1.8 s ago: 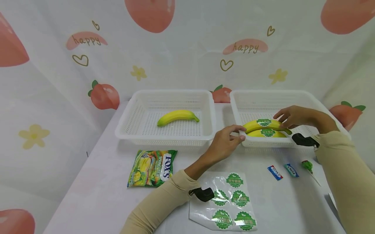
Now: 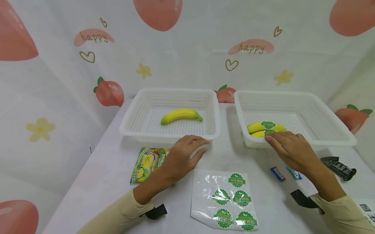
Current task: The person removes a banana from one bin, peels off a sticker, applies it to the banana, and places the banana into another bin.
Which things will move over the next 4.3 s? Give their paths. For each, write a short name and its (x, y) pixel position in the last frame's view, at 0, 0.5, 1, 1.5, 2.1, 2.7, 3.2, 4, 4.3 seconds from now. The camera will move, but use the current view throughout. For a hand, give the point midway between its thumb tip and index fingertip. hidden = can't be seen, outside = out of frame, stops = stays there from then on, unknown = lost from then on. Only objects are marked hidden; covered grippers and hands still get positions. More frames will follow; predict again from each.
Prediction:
yellow banana: (182, 114) (182, 114) (182, 114) (182, 114) (182, 114) (182, 114) (179, 117) (181, 108) (193, 110)
left hand: (206, 148) (180, 137) stops
right hand: (267, 138) (266, 137) (243, 129) (201, 114) (183, 106) (183, 112) (186, 119) (192, 111) (206, 115)

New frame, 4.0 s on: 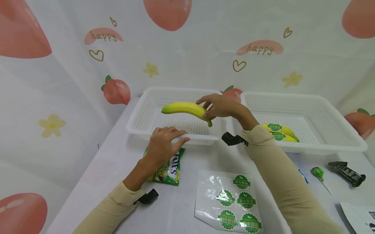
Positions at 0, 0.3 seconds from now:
yellow banana: (188, 108) (200, 110)
right hand: (198, 111) (212, 115)

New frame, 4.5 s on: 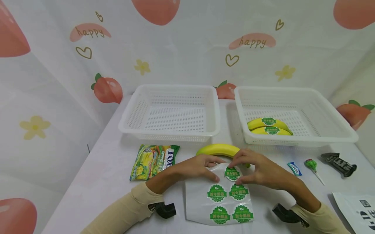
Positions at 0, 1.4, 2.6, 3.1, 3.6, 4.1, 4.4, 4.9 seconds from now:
yellow banana: (223, 150) (223, 150) (223, 151) (222, 157) stops
white sheet of green stickers: (218, 194) (224, 199) stops
round green sticker: (232, 174) (227, 165) (226, 154) (223, 156) (223, 157) (222, 157) stops
left hand: (223, 175) (224, 167) (220, 153) (219, 157) (219, 160) stops
right hand: (231, 179) (233, 173) (231, 154) (228, 155) (228, 156) (221, 159) stops

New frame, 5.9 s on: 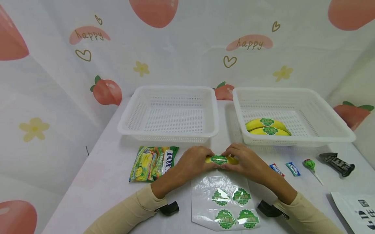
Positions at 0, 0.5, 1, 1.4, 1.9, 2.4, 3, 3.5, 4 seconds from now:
yellow banana: (220, 161) (219, 161) (220, 163) (221, 164) (223, 163) (258, 161) (285, 101) (272, 105) (267, 114)
round green sticker: (219, 160) (218, 161) (219, 161) (220, 162) (221, 162) (258, 159) (288, 99) (271, 103) (266, 111)
left hand: (215, 163) (217, 163) (218, 163) (239, 146) (249, 131) stops
right hand: (221, 164) (221, 165) (229, 168) (232, 169) (233, 168) (271, 162) (299, 107) (285, 106) (280, 113)

